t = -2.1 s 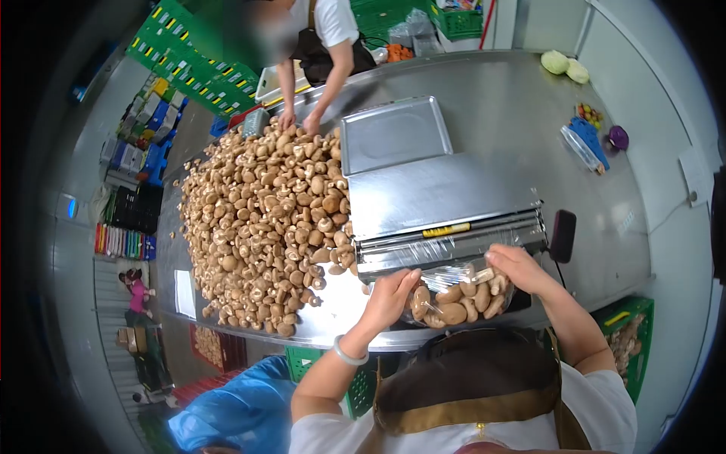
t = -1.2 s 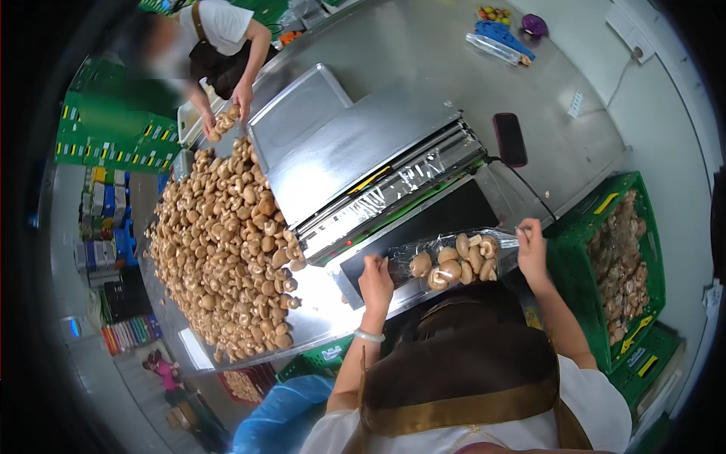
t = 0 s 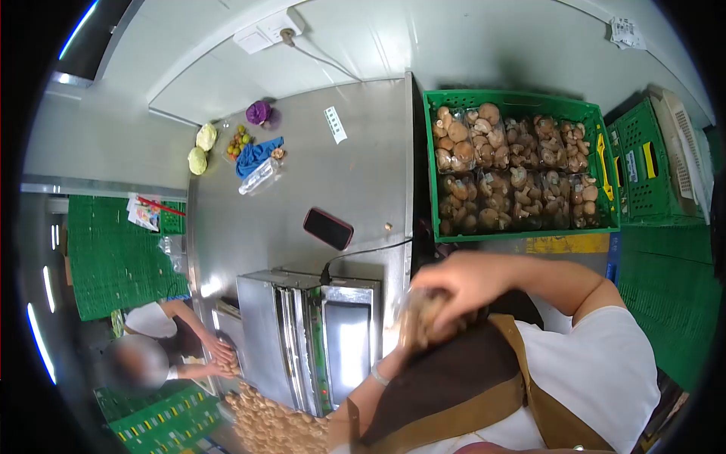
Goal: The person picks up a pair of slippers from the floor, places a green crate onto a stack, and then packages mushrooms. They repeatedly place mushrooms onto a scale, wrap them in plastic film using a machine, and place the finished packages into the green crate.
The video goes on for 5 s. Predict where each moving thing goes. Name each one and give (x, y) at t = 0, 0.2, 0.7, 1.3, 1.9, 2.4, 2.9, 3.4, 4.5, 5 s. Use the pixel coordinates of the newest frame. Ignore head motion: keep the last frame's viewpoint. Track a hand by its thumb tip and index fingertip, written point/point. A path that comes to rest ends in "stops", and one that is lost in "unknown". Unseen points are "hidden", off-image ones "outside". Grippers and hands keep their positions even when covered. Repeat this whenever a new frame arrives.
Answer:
clear tray of mushrooms: (433, 318) (475, 187) (464, 193) hidden hidden hidden hidden hidden hidden hidden
clear tray of mushrooms: (228, 361) (228, 361) (228, 361) (228, 361) (228, 358) (243, 361) (261, 369) (261, 369) (273, 390) (338, 377)
plastic wrap film: (302, 346) (302, 346) (302, 346) (302, 346) (302, 346) (302, 346) (302, 346) (299, 374) (279, 375) (304, 348)
left hand: (436, 315)/(434, 298) (416, 288)/(416, 280) (380, 322)/(380, 318) (259, 414)/(260, 411) (224, 367)/(229, 370) (244, 373)/(241, 375) (281, 404)/(279, 407) (292, 412)/(299, 414) (264, 404)/(273, 401) (328, 391)/(335, 393)
right hand: (443, 320)/(422, 287) (483, 174)/(480, 168) (459, 204)/(469, 171) (339, 258)/(319, 246) (221, 351)/(217, 336) (243, 358)/(232, 341) (262, 349)/(249, 332) (279, 346)/(287, 342) (255, 371)/(264, 364) (323, 356)/(329, 345)

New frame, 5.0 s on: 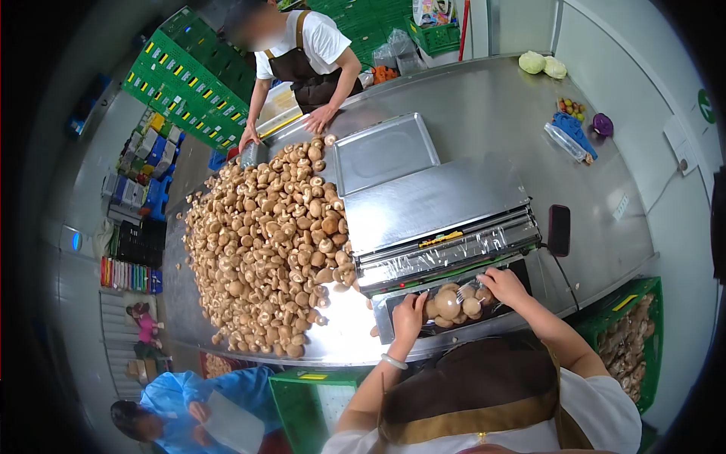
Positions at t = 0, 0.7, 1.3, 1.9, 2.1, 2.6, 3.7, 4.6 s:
clear tray of mushrooms: (457, 303) (486, 328) (523, 380) (612, 370) (627, 373) (619, 361) hidden hidden
clear tray of mushrooms: hidden hidden hidden hidden hidden hidden (371, 100) (362, 137)
left hand: (424, 295)/(417, 301) (423, 309)/(421, 303) (517, 347)/(518, 325) (597, 356)/(600, 352) (623, 352)/(630, 347) (609, 350)/(622, 344) (334, 203)/(338, 200) (352, 142)/(339, 137)
right hand: (480, 279)/(487, 279) (548, 313)/(553, 311) (519, 370)/(503, 368) (640, 361)/(636, 349) (637, 377)/(635, 369) (617, 362)/(631, 357) (435, 196)/(424, 199) (380, 134)/(393, 123)

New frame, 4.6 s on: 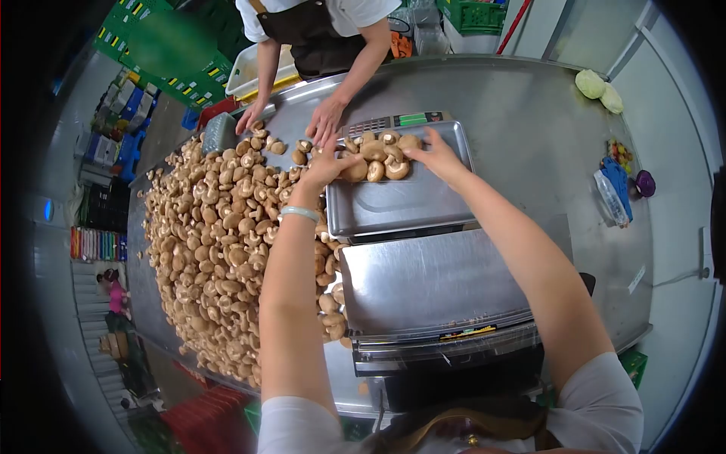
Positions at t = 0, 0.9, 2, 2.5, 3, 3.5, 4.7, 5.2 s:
clear tray of mushrooms: (379, 157) (492, 315) (489, 317) (465, 288) (475, 347) (472, 392) outside outside
plastic wrap film: (454, 350) (454, 350) (482, 358) (458, 273) (472, 329) (472, 336) stops
left hand: (359, 155)/(338, 137) (470, 315)/(460, 274) (403, 376)/(400, 385) (429, 263)/(427, 265) (443, 336)/(437, 336) (442, 386)/(434, 385) outside/(541, 452) outside
right hand: (406, 152)/(424, 132) (497, 301)/(518, 256) (563, 348)/(560, 355) (505, 247)/(508, 245) (521, 330)/(525, 328) (512, 375)/(514, 372) outside outside

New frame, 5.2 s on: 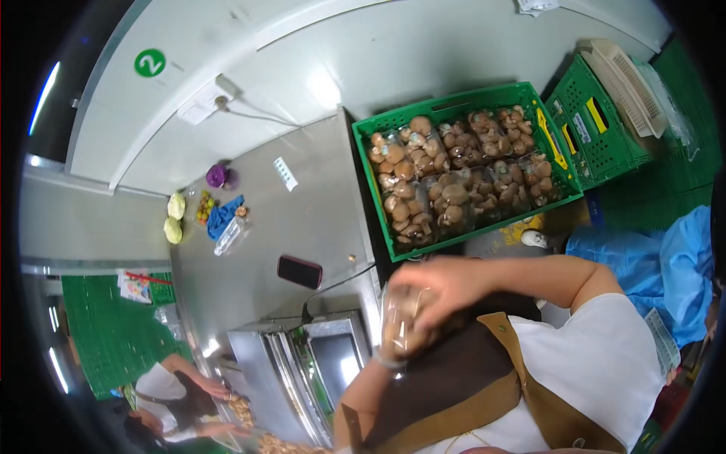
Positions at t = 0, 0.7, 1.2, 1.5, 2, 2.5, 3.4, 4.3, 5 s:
clear tray of mushrooms: (413, 320) (484, 192) hidden hidden hidden hidden hidden hidden hidden
clear tray of mushrooms: (239, 411) (239, 411) (239, 411) (239, 411) (239, 411) (242, 409) (271, 402) (288, 406) (336, 410)
plastic wrap film: (295, 380) (295, 380) (295, 380) (295, 380) (295, 380) (295, 380) (314, 390) (297, 391) (312, 385)
left hand: (438, 303)/(444, 296) (453, 227)/(449, 202) outside outside (240, 424)/(247, 422) (241, 424)/(242, 424) (311, 433)/(317, 436) (277, 422)/(278, 418) (325, 426)/(336, 424)
right hand: (427, 323)/(399, 284) (479, 187)/(485, 164) (356, 283)/(344, 271) (287, 397)/(278, 397) (236, 401)/(227, 389) (237, 405)/(222, 395) (284, 374)/(286, 368) (261, 394)/(267, 386) (306, 401)/(315, 389)

